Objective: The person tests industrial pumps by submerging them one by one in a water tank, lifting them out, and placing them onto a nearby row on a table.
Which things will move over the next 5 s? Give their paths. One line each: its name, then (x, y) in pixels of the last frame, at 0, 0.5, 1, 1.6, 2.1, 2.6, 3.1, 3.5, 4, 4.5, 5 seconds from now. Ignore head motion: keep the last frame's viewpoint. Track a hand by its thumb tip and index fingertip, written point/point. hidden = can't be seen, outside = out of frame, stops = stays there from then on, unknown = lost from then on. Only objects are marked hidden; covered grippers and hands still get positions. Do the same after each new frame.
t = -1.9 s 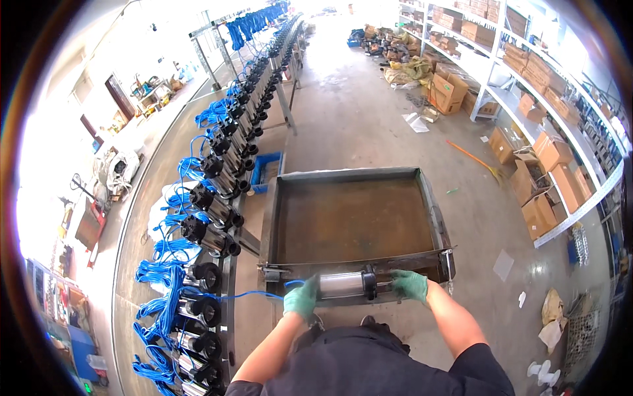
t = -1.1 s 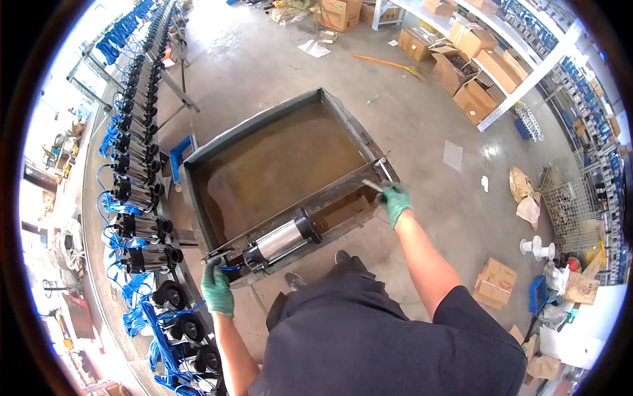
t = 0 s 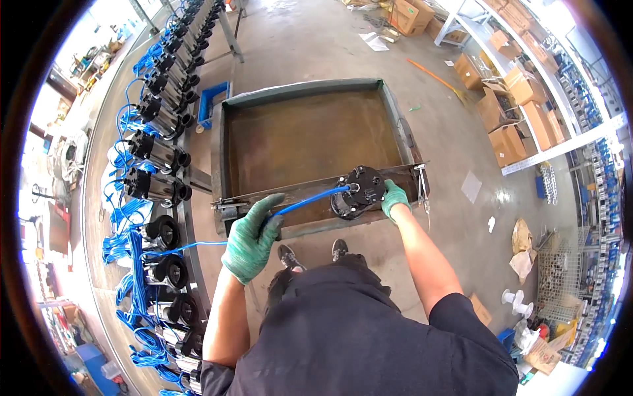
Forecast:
steel and black pump with blue cable: (358, 192) (338, 198) (304, 204) (324, 199) (297, 206) (299, 204) (267, 214) (208, 245) (134, 344) (167, 362) (166, 354)
coiled blue cable bundle: (137, 272) (137, 272) (137, 272) (137, 272) (132, 283) (142, 265) (105, 311) (124, 393) outside (131, 380) (146, 343)
left hand: (279, 219)/(279, 195) (217, 214)/(211, 196) (191, 215)/(193, 200) (209, 204)/(205, 194) (126, 256)/(121, 251) (137, 253)/(134, 246) (119, 310)/(99, 319) (129, 391)/outside unknown
right hand: (380, 190)/(381, 186) (378, 186)/(379, 178) (361, 192)/(360, 183) (380, 196)/(372, 186) (333, 188)/(333, 179) (335, 188)/(332, 178) (298, 190)/(293, 190) (203, 225)/(197, 227) (135, 337)/(141, 336) (167, 365)/(173, 358) (180, 364)/(176, 350)

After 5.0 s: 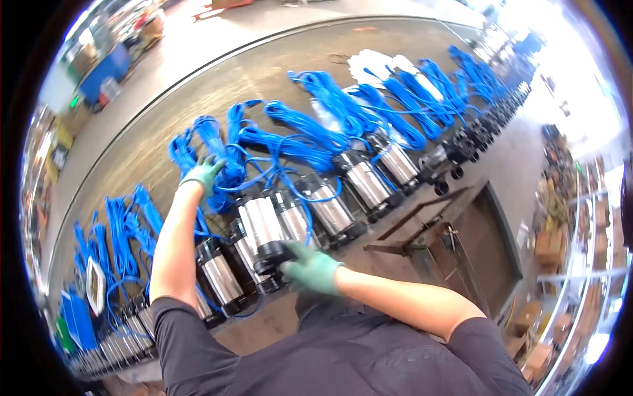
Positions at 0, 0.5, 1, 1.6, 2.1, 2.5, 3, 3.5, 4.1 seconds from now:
coiled blue cable bundle: (212, 163) (230, 166) (230, 166) (230, 166) hidden hidden hidden hidden hidden
metal water tank cart: (465, 252) (465, 252) (490, 264) (488, 262) (488, 258) (491, 248) (491, 224) (491, 213) (491, 213)
left hand: (205, 190)/(225, 162) (256, 166)/(250, 127) (458, 246)/(455, 239) (465, 239)/(452, 239) (465, 229)/(455, 228) (472, 212)/(461, 210) (485, 194)/(473, 191) (491, 191)/(479, 188) (494, 190)/(487, 188)
right hand: (282, 267)/(281, 243) (389, 278)/(377, 269) (485, 297)/(483, 296) (489, 308)/(484, 312) (496, 300)/(489, 305) (505, 282)/(498, 289) (515, 259)/(508, 267) (517, 254)/(512, 261) (516, 253)/(512, 258)

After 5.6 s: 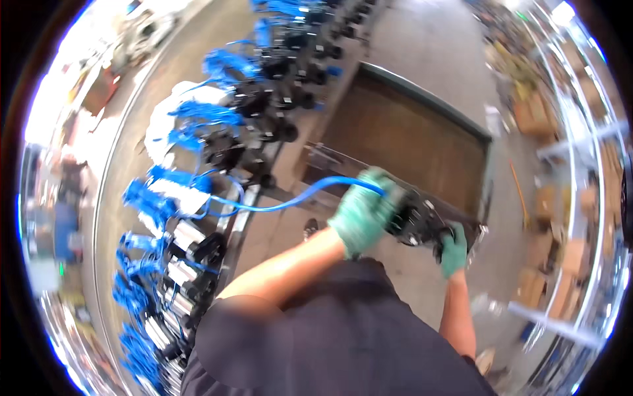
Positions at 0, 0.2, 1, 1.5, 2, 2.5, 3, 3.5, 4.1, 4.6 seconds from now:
steel and black pump with blue cable: (415, 220) (404, 209) (391, 204) (366, 195) (361, 192) (361, 190) (362, 190) (364, 193) (370, 195) (374, 198)
short metal tube fitting: hidden hidden hidden (468, 255) (439, 233) (419, 223) (415, 222) (418, 224) (417, 225) (422, 227)
left hand: (401, 194)/(400, 197) (361, 172)/(358, 174) (358, 199)/(351, 184) (358, 199)/(343, 179) (354, 197)/(342, 176) (354, 197)/(342, 178) (351, 197)/(340, 179) (354, 200)/(344, 182) stops
right hand: (443, 230)/(442, 221) (445, 227)/(447, 216) (425, 209)/(434, 206) (462, 258)/(467, 264) (447, 242)/(444, 237) (427, 223)/(425, 221) (428, 215)/(426, 221) (430, 216)/(421, 232) (425, 227)/(422, 219) (427, 230)/(424, 227)

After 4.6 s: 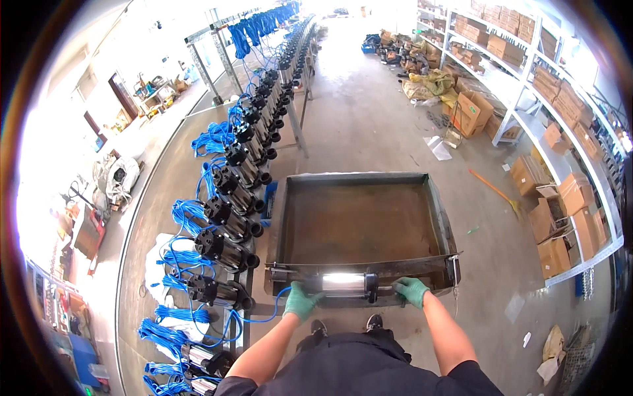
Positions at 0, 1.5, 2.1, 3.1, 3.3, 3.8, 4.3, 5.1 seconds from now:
metal air nozzle with hose: (456, 270) (456, 270) (456, 270) (436, 263) (412, 290) (403, 294) (404, 294) (451, 263)
right hand: (392, 288)/(391, 287) (391, 289)/(392, 284) (387, 293)/(392, 294) (426, 264)/(429, 260) (407, 279)/(405, 283) (400, 278)/(396, 282) (400, 279)/(396, 282) (448, 259)/(451, 260)

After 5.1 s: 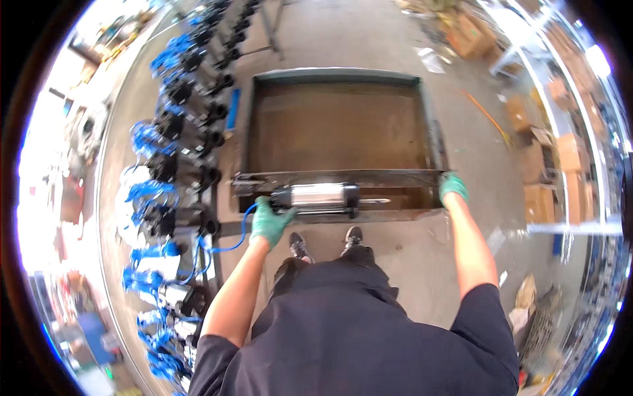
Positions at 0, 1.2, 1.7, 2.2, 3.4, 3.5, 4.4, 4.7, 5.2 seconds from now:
left hand: (295, 211)/(275, 200) (248, 196)/(247, 197) (249, 196)/(247, 198) (249, 186)/(257, 188) (254, 198)/(263, 188) (253, 197)/(264, 187) (258, 203)/(257, 195) (255, 186)/(260, 202) (260, 205)/(254, 199)
right hand: (444, 177)/(447, 179) (356, 176)/(359, 175) (357, 176)/(360, 175) unknown

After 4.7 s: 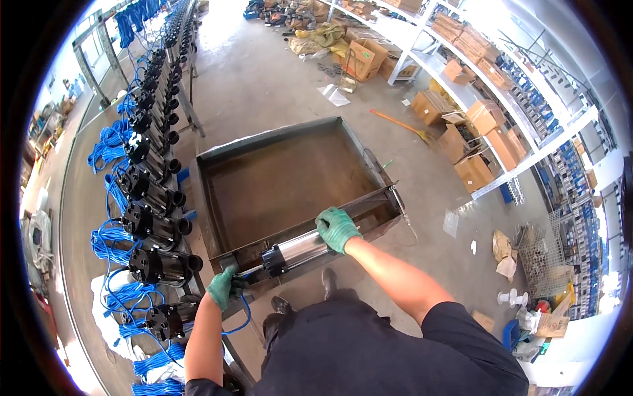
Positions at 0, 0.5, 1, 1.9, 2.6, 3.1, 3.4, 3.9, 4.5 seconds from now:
metal air nozzle with hose: (398, 199) (398, 199) (398, 199) (398, 199) (402, 199) (335, 219) (267, 268) (230, 293) (232, 288)
left hand: (234, 264)/(243, 278) (243, 281)/(235, 278) (238, 276)/(235, 271) (245, 285)/(239, 280) (234, 285)/(217, 273) (319, 244)/(303, 225) (238, 258)/(248, 254) (212, 275)/(223, 281) (225, 270)/(233, 280)
right hand: (320, 221)/(320, 220) (318, 221)/(320, 221) (316, 221)/(317, 220) (321, 222)/(323, 220) (408, 212)/(415, 213) (339, 258)/(338, 252) (314, 274)/(308, 260) (314, 230)/(312, 226) (315, 229)/(314, 226)

